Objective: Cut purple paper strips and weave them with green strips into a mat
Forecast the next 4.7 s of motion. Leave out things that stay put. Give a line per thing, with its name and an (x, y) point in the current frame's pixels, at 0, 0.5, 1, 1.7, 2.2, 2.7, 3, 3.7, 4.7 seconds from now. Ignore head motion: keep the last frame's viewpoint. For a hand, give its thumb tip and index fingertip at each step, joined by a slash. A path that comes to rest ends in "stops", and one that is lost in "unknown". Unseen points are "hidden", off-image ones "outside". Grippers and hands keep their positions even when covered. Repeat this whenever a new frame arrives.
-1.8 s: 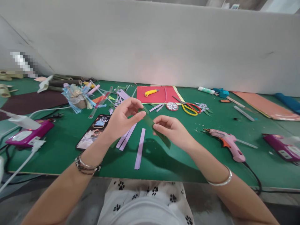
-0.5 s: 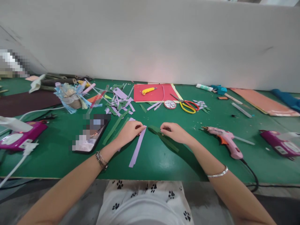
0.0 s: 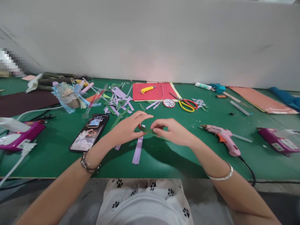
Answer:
folded green paper strip: (151, 131) (141, 145) (140, 146) (153, 144) (151, 137) (142, 131) (139, 132) (135, 131) (158, 141)
purple paper strip: (138, 149) (138, 151) (134, 145) (148, 148) (148, 148) (149, 149) (150, 151) (152, 150) (146, 150)
left hand: (143, 131)/(152, 120) (129, 143)/(134, 143) (129, 145)/(133, 146) (140, 142)/(143, 142) (141, 136)/(139, 137) (141, 132)/(141, 134) (144, 132)/(143, 133) (149, 134)/(146, 129) (143, 135)/(145, 131)
right hand: (154, 130)/(152, 132) (142, 142)/(134, 141) (139, 135)/(135, 137) (147, 124)/(143, 127) (152, 125)/(150, 127) (150, 138)/(146, 139) (150, 144)/(143, 138) (151, 135)/(151, 137) (149, 130)/(151, 133)

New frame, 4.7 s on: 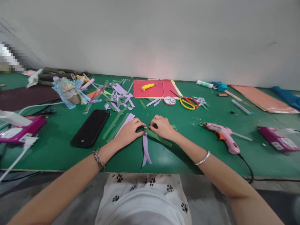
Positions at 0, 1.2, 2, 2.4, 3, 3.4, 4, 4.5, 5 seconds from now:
folded green paper strip: (158, 137) (149, 129) (148, 129) (149, 129) (149, 126) (148, 127) (173, 130) stops
left hand: (143, 132)/(145, 128) (144, 134)/(147, 130) (140, 143)/(145, 133) (134, 147)/(145, 137) (144, 146)/(144, 137) (143, 150)/(144, 137) (138, 143)/(141, 129) (137, 147)/(145, 131) (130, 149)/(144, 145)
right hand: (149, 127)/(151, 129) (149, 127)/(151, 130) (150, 128)/(150, 129) (149, 133)/(151, 127) (152, 129)/(151, 126) (151, 129)/(150, 125) (147, 132)/(142, 130) stops

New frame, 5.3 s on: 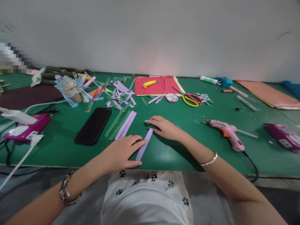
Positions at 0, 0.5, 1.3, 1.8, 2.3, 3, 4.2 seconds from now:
folded green paper strip: (152, 126) (156, 128) (158, 129) (159, 130) (156, 122) (153, 120) (151, 117)
purple paper strip: (144, 144) (144, 147) (143, 147) (144, 147) (139, 140) (136, 136) (135, 136)
left hand: (141, 161)/(146, 144) (148, 151)/(154, 135) (152, 138)/(155, 129) (154, 131)/(156, 129) (153, 124)/(152, 122) (153, 114)/(151, 118) (150, 114)/(149, 120)
right hand: (154, 128)/(143, 124) (160, 133)/(157, 128) (163, 129)/(165, 132) (164, 130)/(167, 132) (153, 125)/(155, 128) (153, 120)/(154, 127) (153, 117)/(152, 124)

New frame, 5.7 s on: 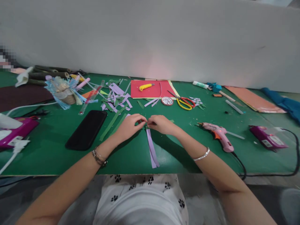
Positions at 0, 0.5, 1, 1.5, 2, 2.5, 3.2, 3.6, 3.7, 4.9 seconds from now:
folded green paper strip: (170, 122) (168, 122) (168, 122) (167, 121) (156, 125) (158, 124) (161, 124) (163, 124) (161, 125) (155, 127)
purple paper strip: (128, 116) (128, 116) (128, 116) (128, 116) (128, 116) (118, 131) (144, 100) (189, 101) (196, 99) (191, 111)
left hand: (145, 122)/(147, 124) (142, 138)/(147, 133) (140, 153)/(150, 151) (148, 141)/(147, 126) (149, 143)/(147, 128) (149, 144)/(146, 128) (151, 129)/(147, 128) (150, 127)/(151, 125) (151, 127)/(151, 124) (151, 127)/(150, 128)
right hand: (149, 126)/(148, 128) (148, 125)/(148, 127) (148, 125)/(148, 127) (148, 125)/(148, 126) (148, 117)/(146, 116) (126, 120)/(123, 120) (151, 100)/(151, 98) (193, 96)/(195, 98) (198, 95)/(197, 99) (196, 108)/(189, 108)

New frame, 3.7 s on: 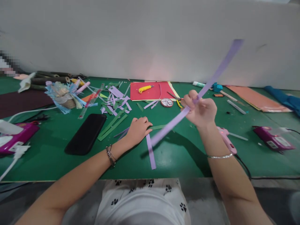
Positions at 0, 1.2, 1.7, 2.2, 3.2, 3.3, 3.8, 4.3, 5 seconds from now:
folded green paper strip: (160, 127) (155, 130) (155, 138) (154, 140) (163, 125) (164, 124) (164, 124) (163, 124) (156, 123)
purple paper strip: (195, 102) (191, 115) (193, 117) (199, 120) (182, 132) (181, 132) (179, 135) (194, 115) (164, 134)
right hand: (196, 97)/(196, 101) (195, 111)/(188, 110) (193, 113)/(187, 112) (193, 111)/(189, 111) (178, 123)/(174, 123) (178, 126)/(176, 124) (182, 130)/(180, 130) (187, 115)/(189, 115) (166, 127)/(161, 129)

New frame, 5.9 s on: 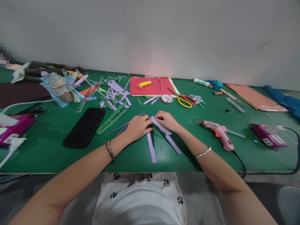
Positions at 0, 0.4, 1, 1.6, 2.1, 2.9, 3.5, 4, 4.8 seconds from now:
folded green paper strip: (153, 131) (154, 136) (151, 137) (154, 143) (158, 136) (153, 123) (159, 122) (150, 122) (155, 123)
purple paper strip: (164, 132) (161, 129) (159, 131) (155, 132) (160, 131) (160, 130) (160, 134) (160, 133) (160, 139)
right hand: (152, 119)/(154, 124) (154, 118)/(153, 123) (153, 116)/(150, 120) (154, 119)/(151, 121) (153, 119)/(156, 125) (150, 129)/(149, 122) (161, 122)/(162, 125) (160, 122)/(156, 122) (160, 124)/(155, 123)

